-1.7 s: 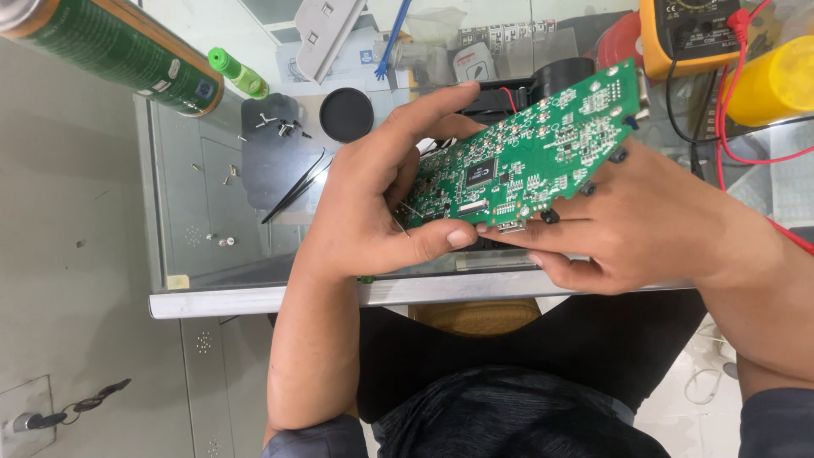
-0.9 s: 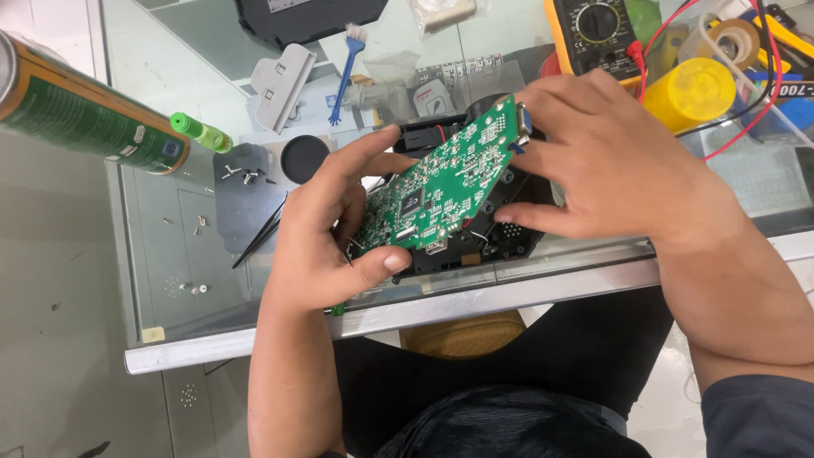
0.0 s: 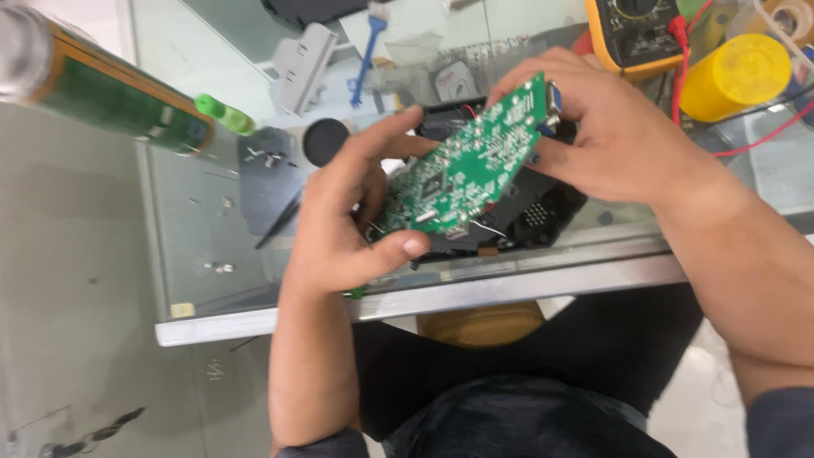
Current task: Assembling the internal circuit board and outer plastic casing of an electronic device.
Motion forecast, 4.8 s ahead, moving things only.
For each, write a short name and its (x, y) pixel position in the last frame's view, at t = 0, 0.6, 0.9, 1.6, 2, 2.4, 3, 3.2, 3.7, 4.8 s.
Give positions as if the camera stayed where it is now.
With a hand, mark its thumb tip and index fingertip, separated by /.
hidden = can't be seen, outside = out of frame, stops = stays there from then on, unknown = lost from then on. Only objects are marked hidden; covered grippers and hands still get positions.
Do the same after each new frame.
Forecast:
green circuit board: (464, 165) (468, 170) (463, 175) (462, 177) (462, 180) (462, 173) (470, 175) (462, 182) (464, 175) (470, 173)
angular black plastic cover plate: (519, 193) (524, 187) (526, 179) (676, 140) (666, 112) (651, 122) (615, 18) (614, 13) (603, 111) (551, 143)
left hand: (421, 237)/(409, 120) (426, 240)/(416, 126) stops
right hand: (503, 146)/(491, 122) (521, 138)/(500, 124) (515, 121)/(503, 121) (703, 175)/(740, 106) (677, 158)/(733, 92) (667, 148)/(724, 59) (625, 58)/outside (639, 27)/outside (628, 61)/(640, 95) (553, 105)/(535, 84)

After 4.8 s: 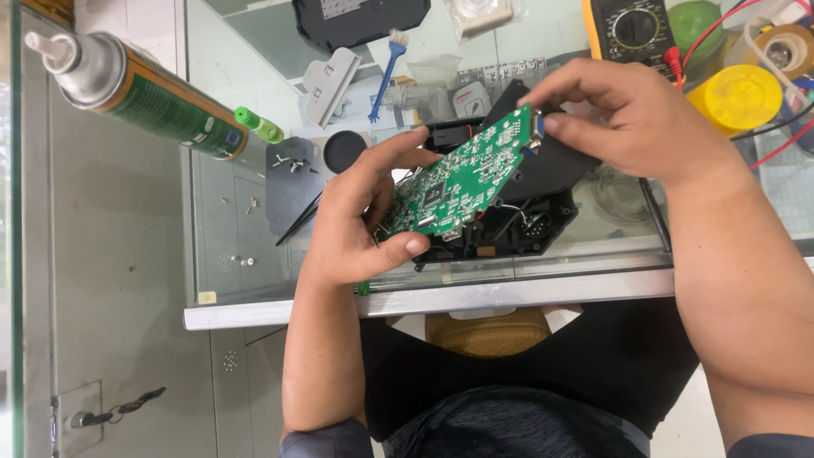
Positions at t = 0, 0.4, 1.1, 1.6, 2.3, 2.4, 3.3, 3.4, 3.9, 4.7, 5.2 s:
green circuit board: (463, 178) (459, 177) (452, 163) (450, 161) (449, 159) (449, 159) (448, 166) (445, 165) (447, 163) (459, 160) (454, 162)
angular black plastic cover plate: (544, 155) (537, 162) (516, 190) (519, 196) (502, 206) (491, 207) (496, 196) (492, 197) (484, 211) (497, 206) (533, 167)
left hand: (423, 236)/(418, 137) (422, 231)/(416, 136) (412, 228)/(405, 130) stops
right hand: (547, 121)/(531, 101) (538, 119)/(501, 99) (510, 146)/(508, 142) (516, 146)/(526, 146) (506, 158)/(503, 151) (492, 156)/(511, 161) (520, 235)/(529, 148) (516, 225)/(522, 146) (524, 220)/(499, 174) (537, 218)/(516, 174) (570, 191)/(558, 147)

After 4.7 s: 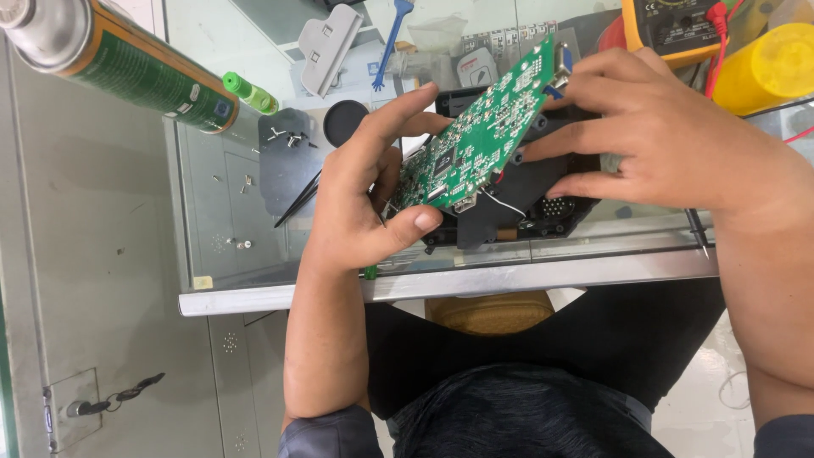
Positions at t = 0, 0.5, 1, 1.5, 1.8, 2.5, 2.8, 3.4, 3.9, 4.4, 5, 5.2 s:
green circuit board: (481, 134) (475, 136) (478, 132) (499, 113) (474, 94) (445, 86) (440, 85) (456, 73) stops
angular black plastic cover plate: (515, 184) (560, 141) (558, 151) (656, 25) (666, 10) (647, 44) (664, 25) (654, 25) (662, 27) (656, 27) (638, 33) (559, 80)
left hand: (433, 209)/(425, 95) (432, 210)/(424, 96) (424, 201)/(429, 109) (435, 144)/(437, 155) (416, 73)/(401, 116) (402, 81)/(411, 58) (398, 55)/(409, 57) (351, 18)/outside (467, 183)/(479, 196) (480, 78)/(468, 98) (445, 59)/(446, 60) (456, 130)/(451, 51)
right hand: (559, 198)/(537, 149) (601, 168)/(590, 117) (618, 118)/(599, 128) (720, 9)/(724, 0) outside (741, 17)/(734, 4) (753, 7)/outside (751, 6)/outside outside outside (728, 21)/outside (634, 83)/(654, 57)

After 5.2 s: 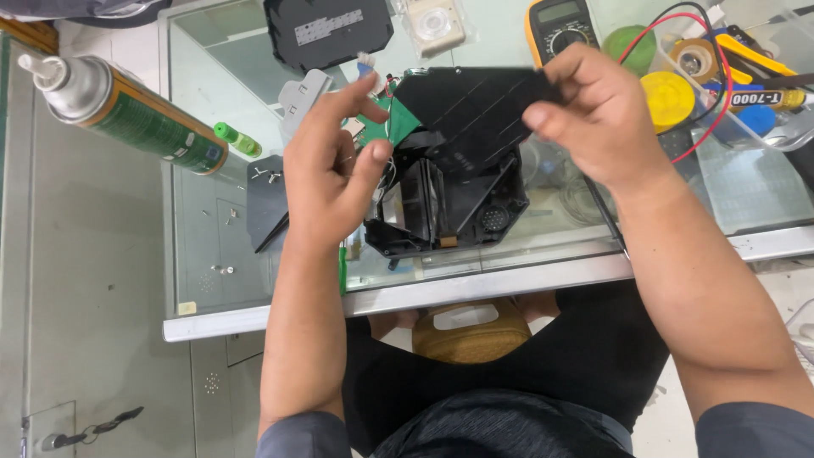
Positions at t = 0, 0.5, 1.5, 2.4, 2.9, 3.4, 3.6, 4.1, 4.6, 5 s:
angular black plastic cover plate: (473, 112) (421, 123) (420, 178) (444, 191) (442, 192) (440, 196) (442, 196) (444, 198) (443, 183) (436, 157)
left hand: (379, 142)/(374, 88) (364, 147)/(364, 93) (400, 243)/(389, 200) (428, 252)/(426, 221) (429, 256)/(417, 226) (436, 260)/(422, 232) (433, 258)/(421, 230) (425, 260)/(398, 229) (414, 212)/(411, 195) (354, 170)/(344, 150)
right hand: (526, 111)/(539, 92) (474, 119)/(493, 82) (493, 173)/(472, 149) (504, 166)/(488, 146) (507, 181)/(478, 151) (501, 178)/(481, 152) (504, 180)/(479, 153) (510, 180)/(483, 152) (502, 166)/(479, 154) (493, 129)/(476, 95)

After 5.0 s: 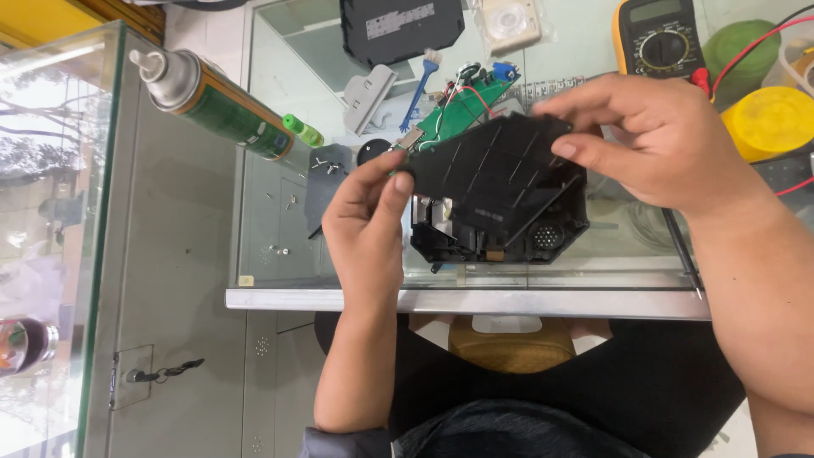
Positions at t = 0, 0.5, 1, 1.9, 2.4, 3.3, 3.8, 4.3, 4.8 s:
angular black plastic cover plate: (490, 172) (519, 200) (481, 158) (502, 184) (515, 170) (491, 198) (495, 201) (490, 202) (482, 198)
left hand: (405, 179)/(398, 156) (456, 230)/(459, 212) (451, 159)/(454, 138) (412, 216)/(424, 208) (435, 204)/(436, 172) (448, 225)/(443, 198) (450, 215)/(446, 214) (453, 220)/(448, 218) (451, 262)/(448, 249)
right hand: (555, 147)/(541, 110) (544, 138)/(540, 122) (527, 171)/(507, 115) (541, 140)/(517, 135) (553, 126)/(576, 92) (555, 204)/(524, 166) (561, 205)/(536, 176) (539, 222)/(524, 201) (530, 223)/(518, 211)

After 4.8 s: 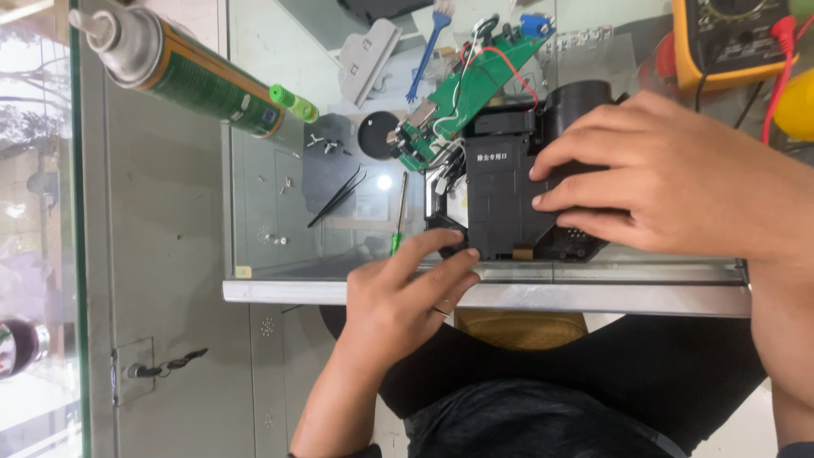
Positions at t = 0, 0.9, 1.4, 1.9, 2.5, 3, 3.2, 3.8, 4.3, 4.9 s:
angular black plastic cover plate: (509, 193) (517, 194) (525, 197) (525, 193) (531, 188) (532, 194) (532, 193) (527, 194) (539, 166) (529, 199)
left hand: (473, 268)/(470, 255) (477, 254)/(478, 232) (475, 256)/(478, 236) (484, 253)/(486, 233) (487, 251)/(488, 226) (525, 255)/(502, 189) (531, 265)/(504, 191) (516, 276)/(496, 187) (420, 235)/(428, 207) (521, 282)/(487, 209)
right hand: (565, 222)/(551, 207) (579, 210)/(557, 173) (579, 219)/(565, 179) (588, 210)/(565, 179) (593, 212)/(555, 151) (591, 215)/(550, 160) (595, 214)/(551, 159) (595, 207)/(554, 169) (611, 129)/(588, 115) (595, 194)/(563, 168)

